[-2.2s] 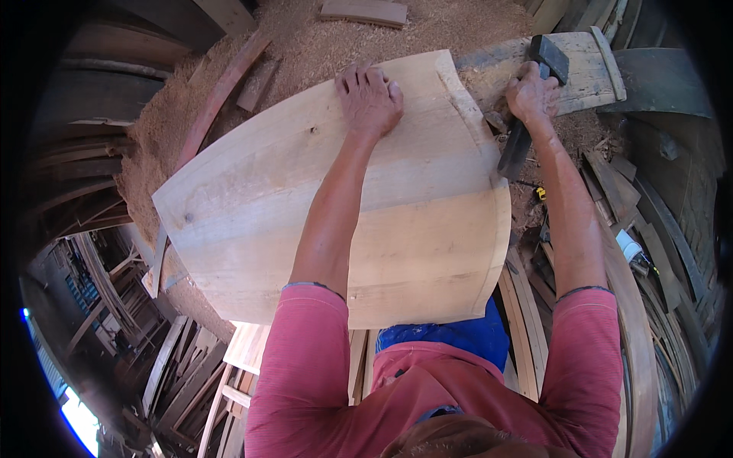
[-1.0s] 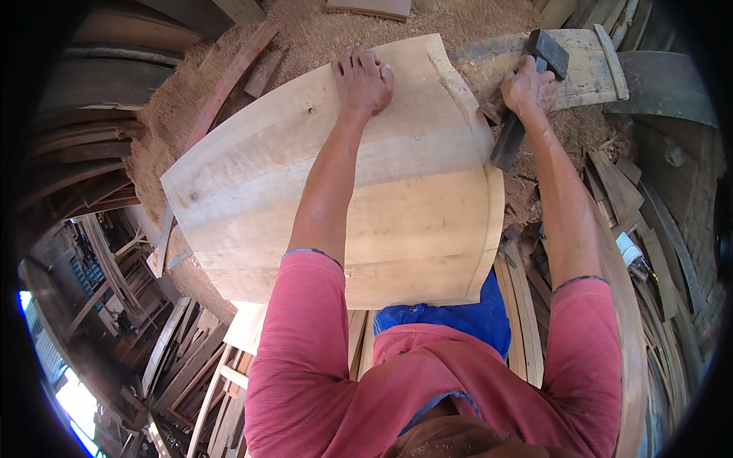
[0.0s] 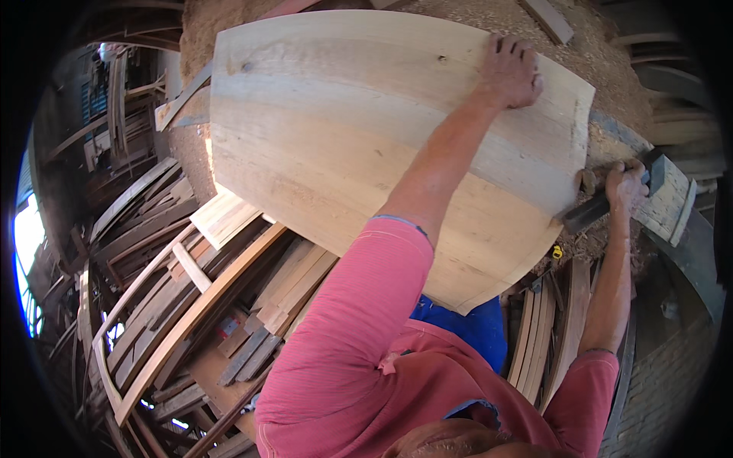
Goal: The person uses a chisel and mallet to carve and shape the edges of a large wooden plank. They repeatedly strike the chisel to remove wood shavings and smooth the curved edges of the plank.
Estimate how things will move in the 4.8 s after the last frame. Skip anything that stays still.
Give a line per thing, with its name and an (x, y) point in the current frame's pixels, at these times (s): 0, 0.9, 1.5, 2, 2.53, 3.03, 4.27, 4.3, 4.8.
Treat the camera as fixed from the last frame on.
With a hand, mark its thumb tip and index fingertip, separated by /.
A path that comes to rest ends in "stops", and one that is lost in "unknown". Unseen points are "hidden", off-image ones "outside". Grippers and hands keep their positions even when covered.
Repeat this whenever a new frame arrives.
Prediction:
large pale wooden plank: (395, 149) (440, 150) (437, 149) (426, 149) (394, 145) (362, 150) (369, 146) (371, 146) (374, 148)
left hand: (538, 77)/(528, 53) (524, 77)/(516, 60) (535, 78)/(523, 54) (534, 75)/(528, 55) (442, 219)/(416, 195) (364, 239)/(362, 238) (351, 240)/(354, 234) (357, 248)/(360, 241) (397, 271)/(403, 266)
right hand: (621, 163)/(634, 161) (617, 162)/(629, 161) (619, 162)/(633, 161) (620, 156)/(633, 155) (616, 155)/(630, 154) (572, 183)/(594, 169) (513, 209)/(518, 206) (516, 205)/(522, 201) (565, 132)/(567, 109)

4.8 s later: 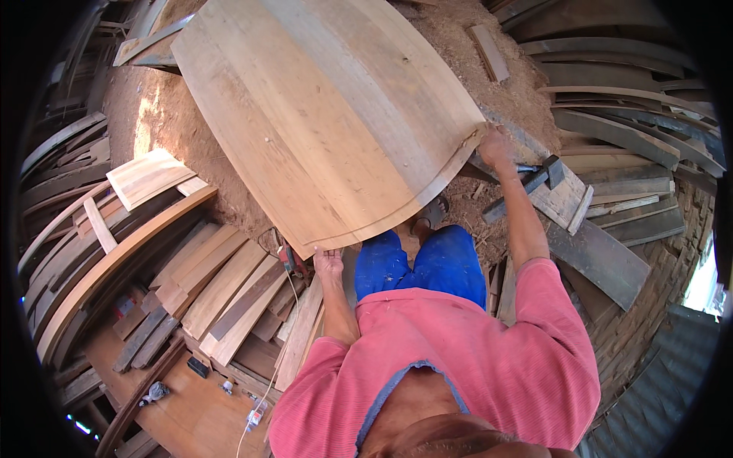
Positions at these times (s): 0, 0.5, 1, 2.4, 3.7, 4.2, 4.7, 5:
large pale wooden plank: (326, 120) (331, 119) (315, 103) (322, 118) (329, 110) (337, 96) (337, 86) (338, 82)
left hand: (313, 245)/(318, 242) (300, 242)/(301, 240) (307, 233)/(311, 229) (331, 226)/(337, 219) (361, 216)/(374, 212) (430, 193)/(419, 179) (440, 147)/(441, 111) (440, 147)/(438, 110)
right hand: (485, 137)/(490, 123) (472, 149)/(473, 135) (465, 150)/(470, 141) (529, 167)/(536, 176) (525, 162)/(544, 186) (525, 164)/(537, 184) (526, 164)/(541, 186) (526, 163)/(542, 188)

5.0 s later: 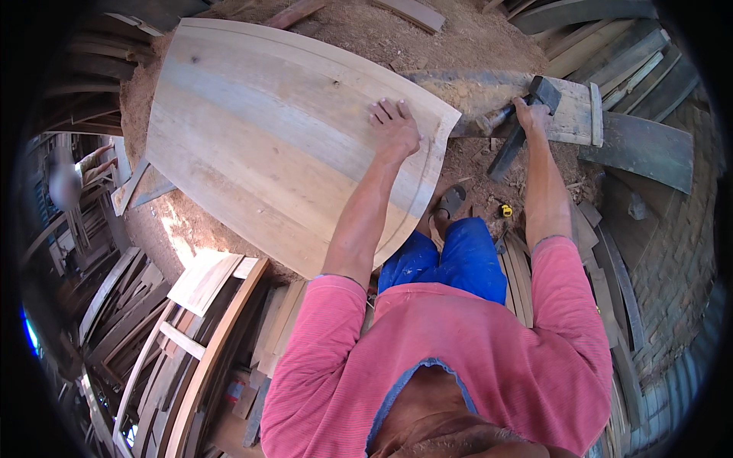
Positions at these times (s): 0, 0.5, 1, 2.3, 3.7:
right hand: (515, 97)/(546, 112) (511, 98)/(539, 113) (510, 98)/(538, 111) (512, 97)/(542, 111) (386, 237)/(379, 236)

